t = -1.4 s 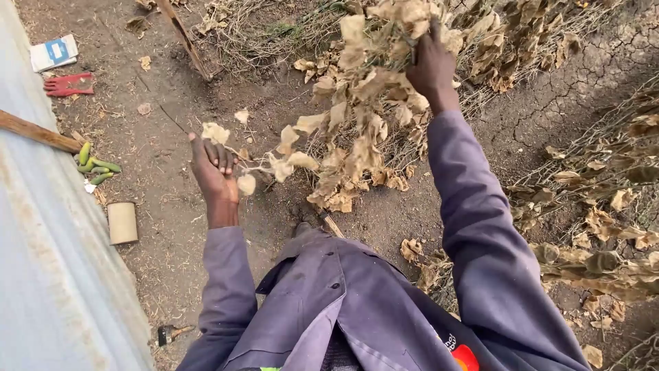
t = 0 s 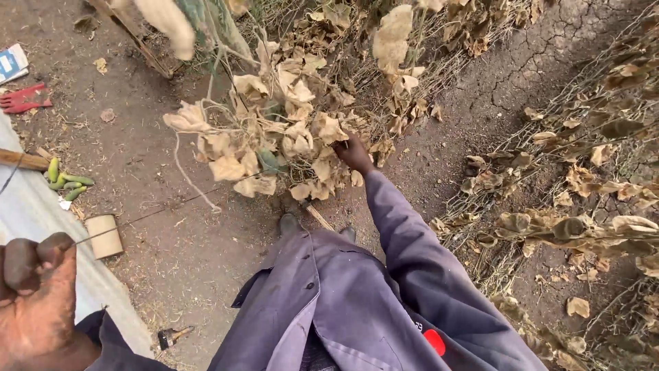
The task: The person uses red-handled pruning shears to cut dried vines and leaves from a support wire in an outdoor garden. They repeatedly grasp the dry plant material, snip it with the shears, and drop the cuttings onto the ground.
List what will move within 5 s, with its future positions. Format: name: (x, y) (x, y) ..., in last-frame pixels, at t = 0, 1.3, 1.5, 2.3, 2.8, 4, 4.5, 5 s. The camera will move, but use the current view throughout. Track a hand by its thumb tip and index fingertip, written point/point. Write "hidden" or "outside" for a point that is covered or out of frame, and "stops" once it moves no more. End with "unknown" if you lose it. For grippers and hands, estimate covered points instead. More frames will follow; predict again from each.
red-handled pruning shears: (341, 144) (357, 189) (375, 189) (337, 193) (331, 188) (347, 213) (319, 196) (325, 191)
dried leafy vine: (278, 134) (293, 129) (291, 135) (299, 117) (300, 119) (284, 117) (290, 115) (294, 124)
left hand: outside (329, 187)/(326, 198) (328, 180)/(327, 189) (326, 176)/(329, 182) (319, 165)/(315, 164) (288, 163)/(287, 159) (299, 168)/(300, 168) (298, 155)/(299, 150)
right hand: (334, 147)/(336, 131) (348, 176)/(347, 161) (377, 176)/(374, 170) (332, 181)/(329, 183) (325, 188)/(325, 196) (331, 203)/(334, 200) (302, 183)/(307, 188) (312, 191)/(316, 197)

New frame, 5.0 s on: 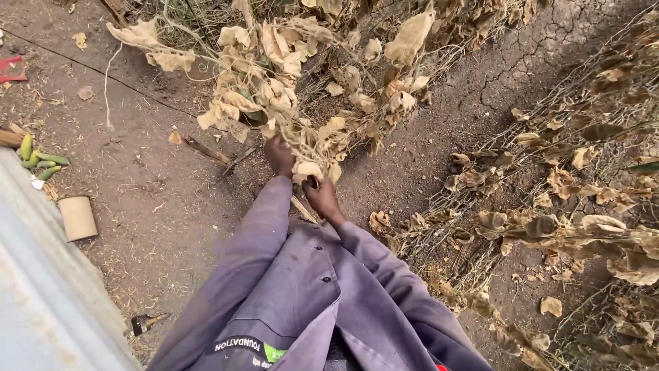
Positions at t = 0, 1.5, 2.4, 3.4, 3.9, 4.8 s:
red-handled pruning shears: (312, 183) (278, 118) (262, 159) (358, 175) (301, 187) (316, 176)
dried leafy vine: (283, 113) (252, 57) (258, 122) (312, 134) (290, 131) (309, 141)
green twine: hidden outside (212, 107) (129, 212) hidden hidden
left hand: (287, 146)/(288, 141) outside (211, 127)/(233, 155) outside unknown
right hand: (299, 183)/(303, 189) (284, 84)/(252, 89) (251, 164)/(249, 163) (353, 181)/(353, 182) (295, 188)/(300, 174) (308, 179)/(313, 158)

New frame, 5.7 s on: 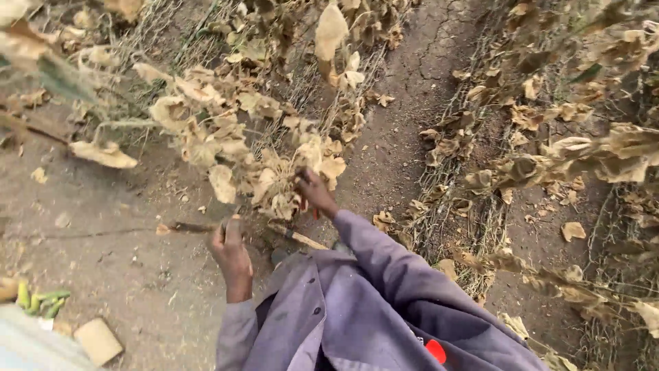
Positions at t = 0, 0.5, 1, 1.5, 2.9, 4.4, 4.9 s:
red-handled pruning shears: (307, 191) (293, 234) (305, 198) (316, 199) (301, 217) (276, 216) (238, 189)
dried leafy vine: (263, 160) (261, 172) (275, 166) (295, 165) (287, 176) (205, 154) (182, 200)
green twine: hidden (206, 172) (182, 161) (165, 140) (198, 168) (111, 93) (126, 205)
left hand: (236, 216)/(242, 229) (256, 209)/(257, 224) (222, 189)/(226, 195) (312, 196)/(315, 200) (276, 197)/(279, 200) (158, 126)/(146, 111) (145, 239)/(162, 216)
right hand: (294, 178)/(291, 177) (280, 227)/(278, 236) (296, 200)/(303, 212) (313, 201)/(315, 206) (301, 225)/(307, 236) (272, 201)/(265, 209) (212, 213)/(217, 218)

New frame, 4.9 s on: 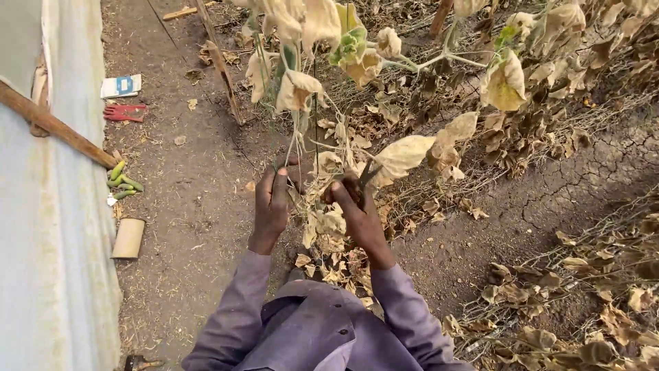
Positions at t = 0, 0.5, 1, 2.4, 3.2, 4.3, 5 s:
red-handled pruning shears: (358, 183) hidden hidden (349, 215) (367, 237) (393, 245) (371, 217)
dried leafy vine: (319, 165) (329, 201) (346, 189) (355, 179) (345, 177) (354, 206) (369, 180)
green twine: (288, 144) (282, 142) (219, 142) (328, 134) (306, 143) (311, 157) (330, 179)
left hand: (284, 171)/(296, 167) (284, 188)/(297, 176) (173, 179)/(193, 174) (344, 173)/(340, 159) (333, 211)/(332, 212) (332, 198)/(335, 199) (344, 201)/(354, 205)
right hand: (333, 186)/(327, 193) (331, 100)/(332, 91) (377, 111)/(388, 113) (342, 209)/(349, 205) (358, 207)/(364, 210) (382, 240)/(385, 245) (353, 220)/(363, 218)

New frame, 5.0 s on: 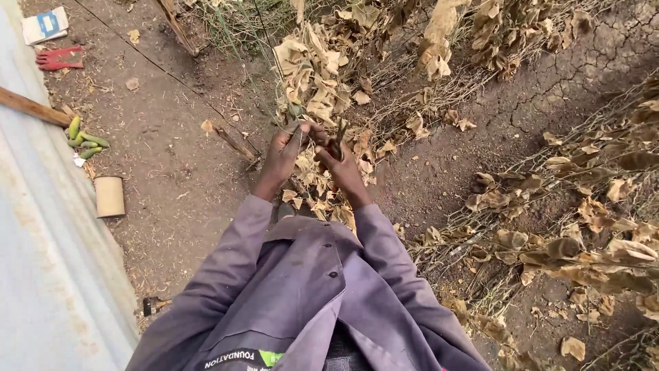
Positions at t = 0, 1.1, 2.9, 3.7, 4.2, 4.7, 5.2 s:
red-handled pruning shears: (337, 142) (392, 190) (345, 145) (295, 170) (317, 160) (315, 168) (321, 169)
dried leafy vine: (314, 98) (302, 116) (312, 104) (309, 111) (301, 107) (298, 98) (311, 104)
green twine: (276, 103) (205, 126) (146, 169) (198, 176) (247, 156) (276, 144) (279, 143)
left hand: (296, 127)/(311, 131) (112, 75)/(144, 114) outside (94, 141)/(100, 205) unknown
right hand: (316, 147)/(330, 144) (382, 191)/(385, 191) (338, 156)/(336, 143) (287, 173)/(288, 172) (309, 163)/(307, 158) (308, 175)/(305, 171) (308, 172)/(311, 162)

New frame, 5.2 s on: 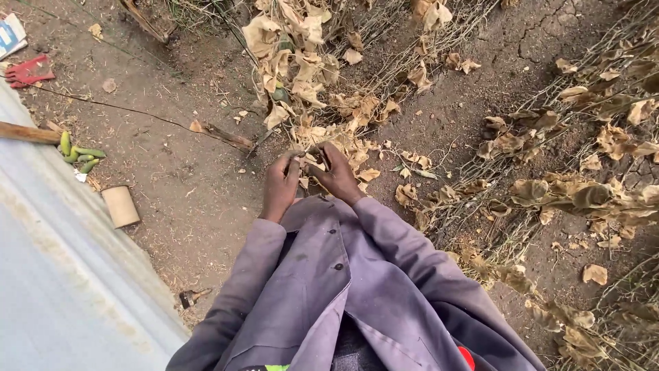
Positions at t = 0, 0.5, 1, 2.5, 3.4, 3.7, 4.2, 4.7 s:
red-handled pruning shears: (322, 158) (324, 153) (319, 153) (335, 150) (344, 189) (344, 154) (335, 177) (339, 154)
dried leafy vine: (299, 93) (292, 95) (290, 88) (294, 99) (311, 104) (304, 94) stops
green twine: (273, 139) (274, 145) (268, 147) (279, 154) (271, 140) (264, 146) (238, 102) (256, 171)
left hand: (296, 160)/(301, 152) (303, 158)/(303, 167) (296, 161)/(290, 168) (313, 170)/(304, 180) (301, 171)/(291, 182) (282, 175)/(273, 186) (263, 162)/(251, 172) (253, 179)/(242, 189)
right hand: (309, 163)/(311, 152) (317, 162)/(316, 154) (309, 161)/(311, 153) (332, 150)/(330, 146) (328, 172)/(328, 179) (333, 143)/(331, 145) (321, 167)/(319, 174) (333, 139)/(335, 150)

